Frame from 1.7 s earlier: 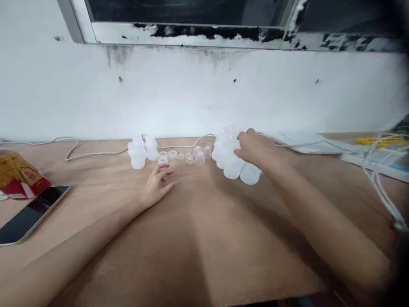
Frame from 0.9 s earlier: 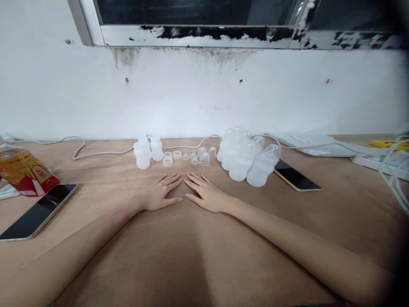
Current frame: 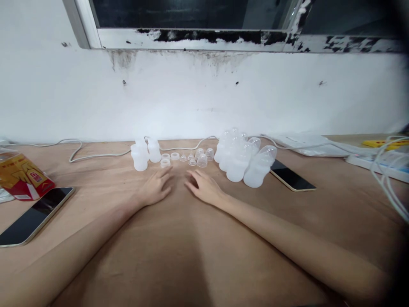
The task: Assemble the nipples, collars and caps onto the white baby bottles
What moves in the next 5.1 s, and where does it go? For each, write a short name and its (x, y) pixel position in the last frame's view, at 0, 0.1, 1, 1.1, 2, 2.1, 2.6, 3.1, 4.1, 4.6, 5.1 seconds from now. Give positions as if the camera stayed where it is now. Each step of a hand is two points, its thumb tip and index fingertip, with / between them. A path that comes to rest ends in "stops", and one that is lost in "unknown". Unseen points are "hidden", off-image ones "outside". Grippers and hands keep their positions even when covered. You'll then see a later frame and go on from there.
translucent collar ring: (165, 163) (164, 162) (177, 178) (178, 174) (177, 176) (177, 176) (181, 178) (181, 179) (184, 182) (186, 182) (183, 180)
clear silicone nipple: (192, 162) (192, 162) (190, 177) (190, 177) (192, 171) (193, 171) (190, 172) (182, 178) (184, 183) (186, 183) (183, 182)
left hand: (173, 186)/(177, 174) (171, 177)/(172, 165) (181, 183)/(182, 170) (181, 180)/(180, 168) (180, 182)/(176, 171) (180, 181)/(176, 171) (182, 185)/(179, 173) (184, 186)/(184, 172) (183, 181)/(183, 182) (184, 182)/(183, 182) (180, 181)/(179, 182)
right hand: (188, 181)/(186, 170) (191, 168)/(194, 157) (190, 181)/(189, 175) (189, 180)/(188, 174) (194, 174)/(190, 167) (194, 174)/(190, 167) (194, 177)/(187, 167) (187, 184)/(183, 183) (185, 179)/(184, 179) (186, 179)/(183, 181) (185, 181)/(180, 178)

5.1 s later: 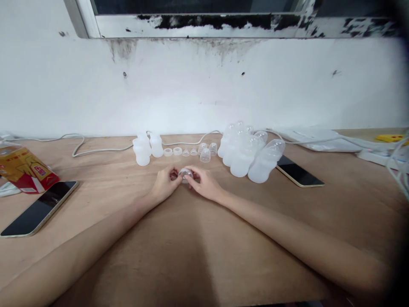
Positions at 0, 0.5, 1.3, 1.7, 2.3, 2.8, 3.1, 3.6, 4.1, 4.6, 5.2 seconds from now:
white baby bottle: (142, 152) (142, 152) (142, 152) (142, 152) (142, 151) (175, 170) (177, 171) (172, 166) (176, 172) (173, 176) (176, 176)
translucent collar ring: (185, 175) (185, 176) (186, 178) (185, 177) (190, 168) (194, 167) (193, 166) (195, 161) (193, 167) (191, 172) (192, 173)
clear silicone nipple: (185, 177) (185, 178) (186, 180) (185, 179) (190, 173) (194, 168) (193, 165) (197, 161) (198, 167) (197, 171) (198, 172)
left hand: (182, 176)/(181, 176) (182, 176)/(181, 176) (182, 178)/(182, 177) (183, 174)/(182, 177) (148, 150)/(130, 142) (178, 176)/(172, 166) (180, 179)/(176, 164) (176, 173)/(171, 161) (177, 178)/(175, 166) (176, 170)/(178, 173) (179, 180)/(177, 169)
right hand: (187, 176)/(182, 173) (187, 175)/(181, 173) (187, 177)/(182, 172) (187, 173)/(181, 170) (191, 167)/(187, 162) (197, 161)/(194, 160) (196, 163)/(196, 157) (198, 161)/(200, 160) (194, 174)/(194, 160) (193, 180)/(190, 166) (197, 169)/(192, 159)

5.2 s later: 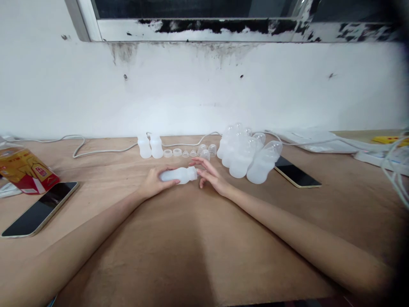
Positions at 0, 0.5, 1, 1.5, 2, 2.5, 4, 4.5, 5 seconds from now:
white baby bottle: (176, 177) (177, 177) (177, 178) (178, 180) (180, 178) (174, 170) (177, 177) (172, 183) (191, 178)
translucent collar ring: (192, 174) (194, 176) (193, 176) (193, 177) (192, 175) (184, 163) (191, 172) (191, 173) (197, 166)
clear silicone nipple: (198, 173) (199, 174) (199, 175) (200, 177) (194, 167) (189, 160) (197, 169) (198, 170) (200, 159)
clear dome cap: (204, 155) (204, 155) (204, 155) (204, 155) (204, 155) (203, 159) (199, 169) (200, 169) (199, 161)
left hand: (179, 181)/(178, 170) (180, 185)/(180, 171) (181, 186)/(180, 172) (182, 189)/(181, 174) (182, 186)/(177, 176) (178, 176)/(171, 167) (181, 183)/(178, 172) (180, 172)/(185, 182) (196, 187)/(191, 178)
right hand: (197, 170)/(192, 160) (194, 170)/(196, 179) (190, 175)/(191, 176) (190, 179)/(191, 175) (191, 164)/(192, 178) (199, 164)/(199, 155) (196, 175)/(194, 163) (197, 175)/(194, 164) (191, 175)/(193, 154)

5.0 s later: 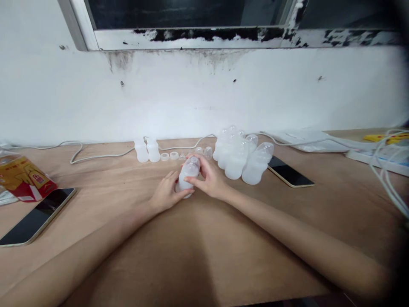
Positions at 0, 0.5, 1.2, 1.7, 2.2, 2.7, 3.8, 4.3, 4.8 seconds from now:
white baby bottle: (186, 181) (202, 153) (212, 154) stops
translucent collar ring: (191, 170) (203, 144) (214, 143) stops
translucent collar ring: (174, 155) (174, 155) (174, 155) (174, 155) (174, 155) (173, 157) (175, 173) (176, 176) (177, 177)
clear silicone nipple: (194, 163) (203, 139) (216, 137) stops
clear silicone nipple: (182, 157) (182, 157) (182, 157) (182, 157) (182, 157) (181, 156) (191, 179) (197, 171) (196, 169)
clear dome cap: (193, 165) (203, 140) (215, 139) stops
left hand: (192, 190)/(186, 181) (206, 162)/(201, 158) (192, 179)/(194, 172) unknown
right hand: (186, 178)/(187, 158) (189, 192)/(183, 182) (190, 182)/(187, 167) (186, 188)/(182, 179) (186, 189)/(182, 180) (180, 153)/(181, 152) (191, 185)/(186, 178) (195, 176)/(194, 167) (197, 173)/(198, 163)

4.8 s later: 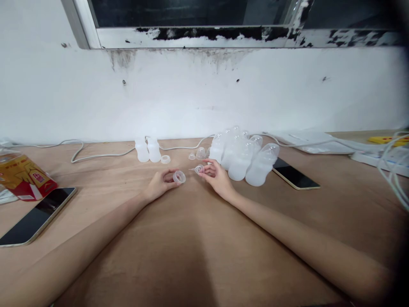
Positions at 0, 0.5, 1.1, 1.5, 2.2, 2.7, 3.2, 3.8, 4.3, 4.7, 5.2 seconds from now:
translucent collar ring: (180, 177) (182, 178) (185, 177) (186, 178) (187, 180) (186, 180) (187, 179) (185, 179) (186, 181) (187, 179) (187, 183)
clear silicone nipple: (199, 170) (191, 169) (186, 177) (186, 180) (187, 181) (186, 182) (187, 181) (185, 181) (186, 183) (187, 182) (187, 185)
left hand: (181, 184)/(181, 171) (185, 184)/(183, 172) (186, 185)/(186, 170) (183, 179)/(183, 178) (184, 181)/(182, 179) (183, 181)/(181, 179) (184, 180)/(182, 179) (182, 181)/(181, 180) (185, 183)/(182, 181) (184, 181)/(183, 180) (185, 182)/(184, 183)
right hand: (199, 174)/(201, 163) (197, 174)/(189, 167) (188, 176)/(184, 170) (187, 178)/(183, 175) (184, 178)/(183, 179) (186, 177)/(183, 177) (187, 179)/(183, 175) (186, 182)/(182, 176) (188, 182)/(184, 178) (187, 178)/(183, 176) (186, 179)/(182, 180)

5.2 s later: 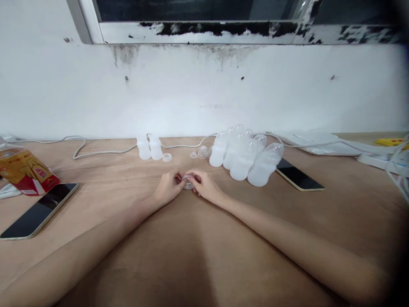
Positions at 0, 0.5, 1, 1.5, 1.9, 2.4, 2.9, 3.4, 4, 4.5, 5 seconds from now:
white baby bottle: (144, 148) (143, 146) (139, 158) (173, 168) (181, 172) (178, 173) (177, 173) (178, 174) (178, 177) stops
translucent collar ring: (189, 182) (192, 172) (190, 173) (191, 177) (199, 163) (195, 170) (194, 171) (194, 172) (195, 176) stops
clear silicone nipple: (189, 183) (192, 172) (191, 171) (192, 174) (201, 162) (201, 168) (200, 170) (201, 171) (202, 175) (201, 176) hidden
left hand: (187, 181)/(186, 181) (147, 150)/(138, 137) (149, 163)/(138, 158) (179, 178)/(174, 165) (181, 181)/(180, 165) (179, 180)/(176, 166) (179, 181)/(175, 169) (180, 182)/(176, 170) (181, 186)/(178, 171) (180, 188)/(181, 171) (181, 188)/(183, 171)
right hand: (187, 177)/(184, 178) (195, 166)/(191, 167) (191, 171)/(191, 165) (188, 178)/(190, 171) (203, 165)/(204, 160) (196, 179)/(195, 163) (196, 175)/(193, 163) (195, 175)/(192, 162) (195, 176)/(193, 173) (194, 174)/(192, 176) (193, 168)/(196, 179)

